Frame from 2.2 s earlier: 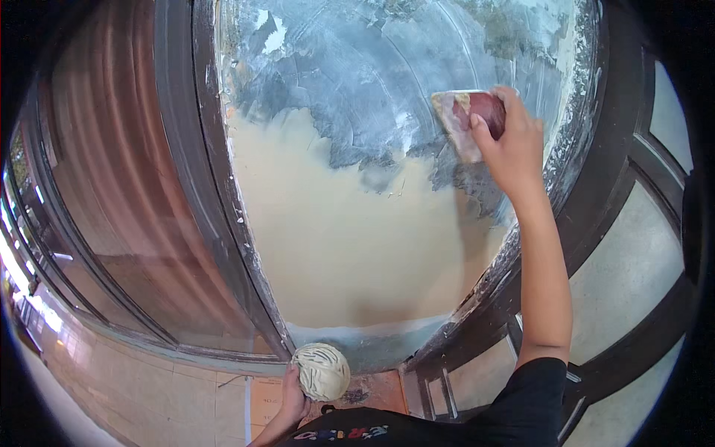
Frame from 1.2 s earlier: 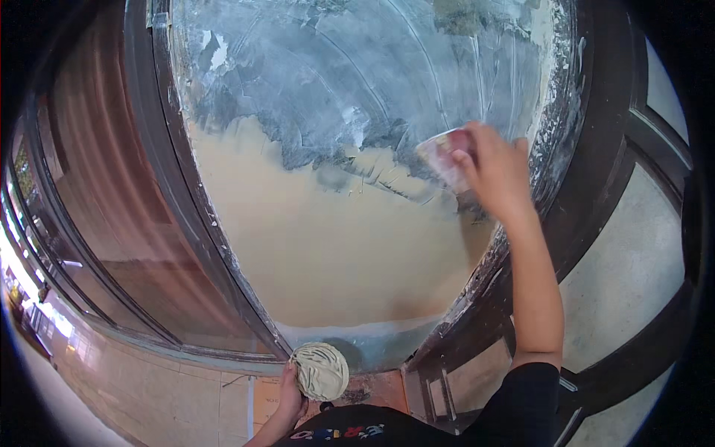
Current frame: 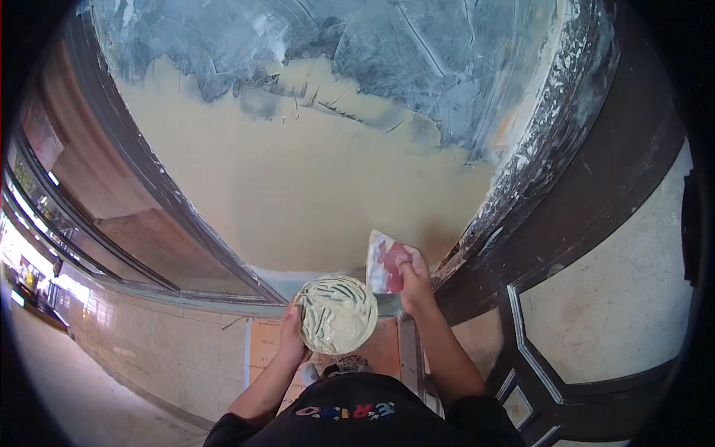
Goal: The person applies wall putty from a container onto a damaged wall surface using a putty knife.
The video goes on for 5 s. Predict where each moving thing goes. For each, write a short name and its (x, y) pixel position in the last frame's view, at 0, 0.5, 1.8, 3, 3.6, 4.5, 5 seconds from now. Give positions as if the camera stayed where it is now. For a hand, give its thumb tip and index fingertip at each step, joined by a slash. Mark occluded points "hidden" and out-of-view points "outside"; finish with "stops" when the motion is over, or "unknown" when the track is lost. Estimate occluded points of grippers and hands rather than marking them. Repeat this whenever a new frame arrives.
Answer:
red putty knife: (387, 264) (377, 275) (361, 280) (396, 97) (466, 121) (344, 96) (273, 160)
round putty container: (336, 315) (307, 302) (295, 327) (269, 321) (276, 315) (282, 312) (273, 311)
left hand: (293, 306)/(310, 288) (269, 303)/(284, 287) (262, 324)/(276, 313) (239, 315)/(254, 305) (248, 308)/(262, 298) (254, 305)/(265, 294) (246, 306)/(256, 296)
right hand: (399, 259)/(396, 248) (391, 282)/(392, 276) (373, 282)/(381, 268) (398, 92)/(418, 65) (466, 115)/(488, 106) (370, 102)/(365, 73) (300, 161)/(290, 145)

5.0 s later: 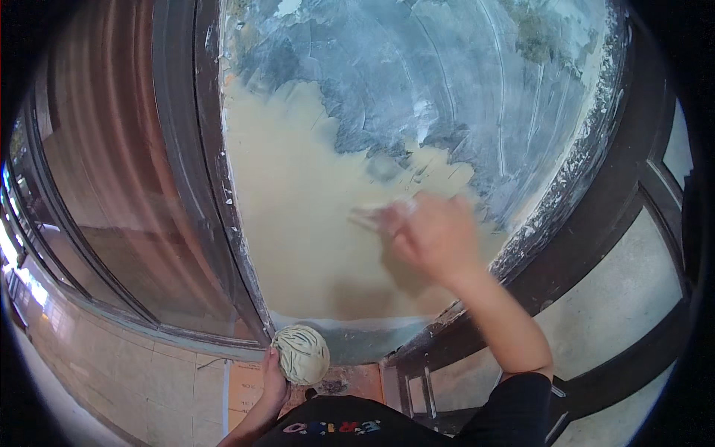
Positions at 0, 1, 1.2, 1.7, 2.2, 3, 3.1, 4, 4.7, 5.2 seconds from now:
red putty knife: (378, 217) (364, 251) (326, 250) (324, 307) (435, 285) (338, 321) (327, 361) (343, 336) (320, 349) (329, 346)
round putty container: (301, 354) (282, 359) (286, 357) (269, 359) (268, 364) (263, 366) (261, 367) (290, 365) (272, 354) (283, 352)
left hand: (273, 349)/(280, 339) (256, 348)/(269, 342) (259, 344)/(272, 339) (245, 348)/(255, 340) (241, 352)/(252, 345) (237, 354)/(250, 347) (235, 357)/(248, 350) (263, 354)/(276, 346) (237, 346)/(257, 337) (251, 339)/(268, 331)
right hand: (404, 223)/(400, 208) (389, 265)/(381, 253) (346, 259)/(336, 247) (341, 309)/(335, 299) (439, 298)/(448, 289) (344, 321)/(342, 319) (335, 358)/(329, 358) (349, 336)/(350, 333) (331, 348)/(320, 340) (336, 337)/(331, 345)

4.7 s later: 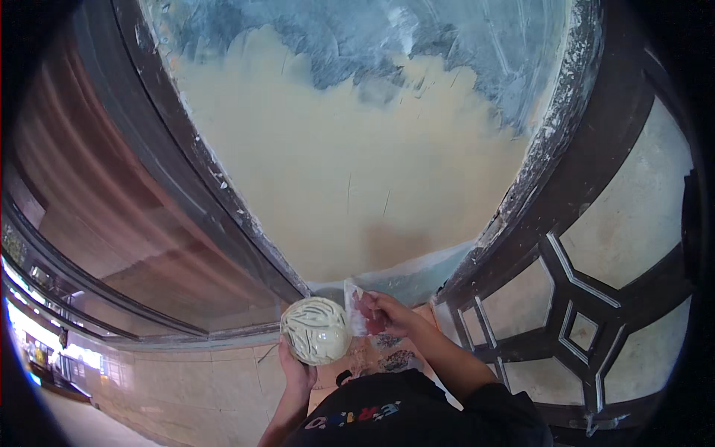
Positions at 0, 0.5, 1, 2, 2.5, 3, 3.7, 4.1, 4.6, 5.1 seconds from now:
red putty knife: (362, 310) (370, 303) (392, 234) (358, 221) (427, 173) (408, 302) (469, 211) (501, 127) (443, 181) (431, 94)
round putty container: (316, 331) (327, 326) (317, 328) (316, 341) (328, 335) (340, 337) (391, 313) (396, 309) (381, 312) (365, 315)
left hand: (280, 335)/(297, 319) (291, 323)/(305, 309) (280, 325)/(299, 313) (281, 337)/(297, 326) (294, 330)/(309, 318) (305, 334)/(321, 321) (359, 310)/(371, 299) (363, 309)/(375, 297) (347, 312)/(361, 298) (332, 313)/(343, 301)
right hand: (373, 305)/(359, 301) (374, 292)/(372, 302) (406, 234)/(411, 231) (371, 226)/(372, 221) (440, 179)/(438, 172) (414, 303)/(416, 298) (483, 211)/(484, 202) (527, 135)/(524, 125) (466, 182)/(458, 172) (460, 98)/(449, 85)

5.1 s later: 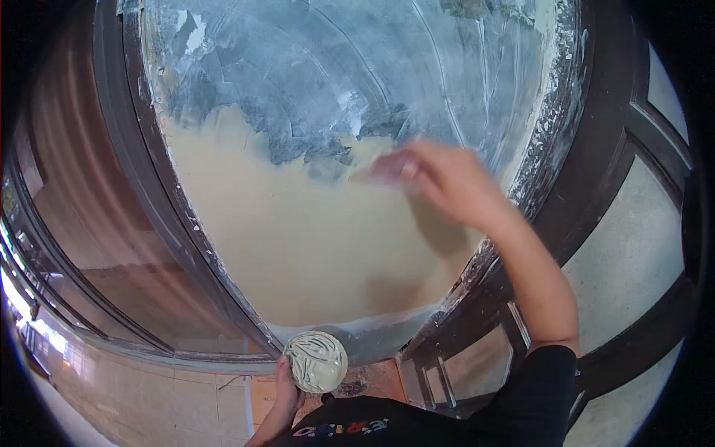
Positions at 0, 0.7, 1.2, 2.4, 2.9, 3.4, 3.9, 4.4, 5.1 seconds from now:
red putty knife: (383, 170) (331, 218) (326, 99) (234, 28) outside (304, 332) (320, 333) (324, 340) (346, 336)
round putty container: (315, 362) (308, 363) (302, 367) (278, 373) (268, 370) (257, 337) (264, 330) (305, 340) (329, 345)
left hand: (284, 355)/(297, 346) (277, 356)/(293, 347) (270, 360)/(285, 349) (248, 369)/(258, 358) (236, 363)/(249, 351) (223, 333)/(237, 316) (231, 332)/(240, 310) (280, 345)/(285, 322) (306, 350)/(304, 327)
right hand: (410, 175)/(403, 162) (358, 218)/(351, 207) (340, 120)/(338, 106) (242, 32)/(238, 11) outside (321, 347)/(313, 338) (334, 358)/(328, 346) (336, 367)/(329, 355) (361, 360)/(350, 351)

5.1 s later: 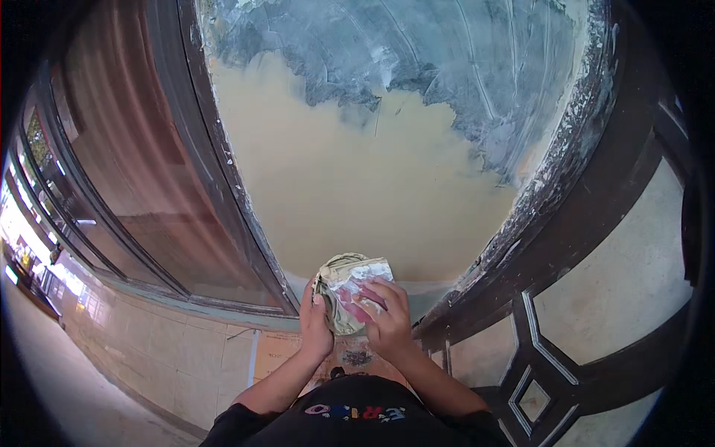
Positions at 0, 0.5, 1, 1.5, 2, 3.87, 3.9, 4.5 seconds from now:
red putty knife: (357, 286) (438, 263) (438, 221) (367, 67) (354, 114) (320, 103) (335, 58) (284, 139)
round putty container: (340, 294) (315, 316) (311, 319) (294, 321) (284, 319) (307, 317) (307, 317) (297, 316)
left hand: (317, 294)/(320, 274) (284, 310)/(295, 298) (280, 311)/(292, 301) (266, 314)/(277, 303) (257, 314)/(266, 303) (282, 310)/(289, 299) (283, 310)/(290, 298) (274, 309)/(282, 299)
right hand: (368, 315)/(358, 302) (451, 268)/(464, 253) (447, 227)/(464, 205) (386, 74)/(399, 58) (376, 105)/(387, 87) (354, 82)/(355, 69) (362, 53)/(363, 41) (321, 110)/(316, 98)

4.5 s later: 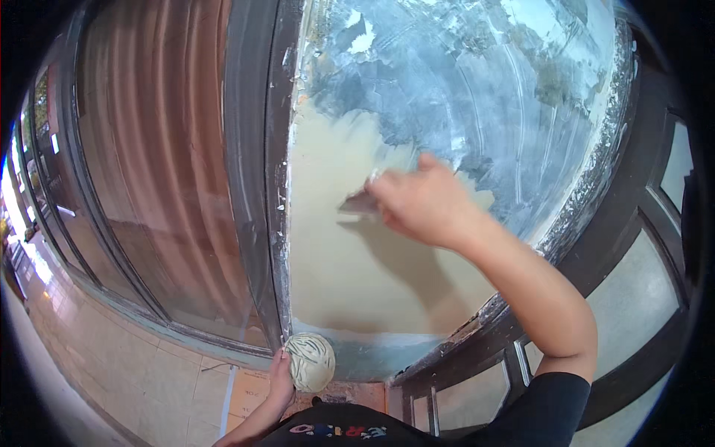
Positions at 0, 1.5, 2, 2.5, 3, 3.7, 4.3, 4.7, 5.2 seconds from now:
red putty knife: (360, 201) (387, 270) (391, 205) (327, 360) (396, 229) (441, 239) (410, 341) (426, 311) (399, 348)
round putty container: (308, 362) (281, 363) (278, 369) (265, 375) (294, 377) (309, 377) (328, 384) (346, 387) (353, 394)
left hand: (286, 354)/(292, 344) (258, 352)/(267, 343) (255, 354)/(265, 348) (243, 362)/(252, 357) (273, 362)/(283, 357) (286, 365)/(295, 358) (305, 373)/(313, 366) (326, 376)/(330, 369) (334, 385)/(336, 378)
right hand: (402, 182)/(398, 169) (395, 277)/(392, 270) (406, 227)/(394, 223) (332, 365)/(328, 368) (405, 246)/(397, 246) (444, 259)/(432, 262) (416, 354)/(410, 357) (428, 319)/(423, 318) (409, 353)/(407, 352)

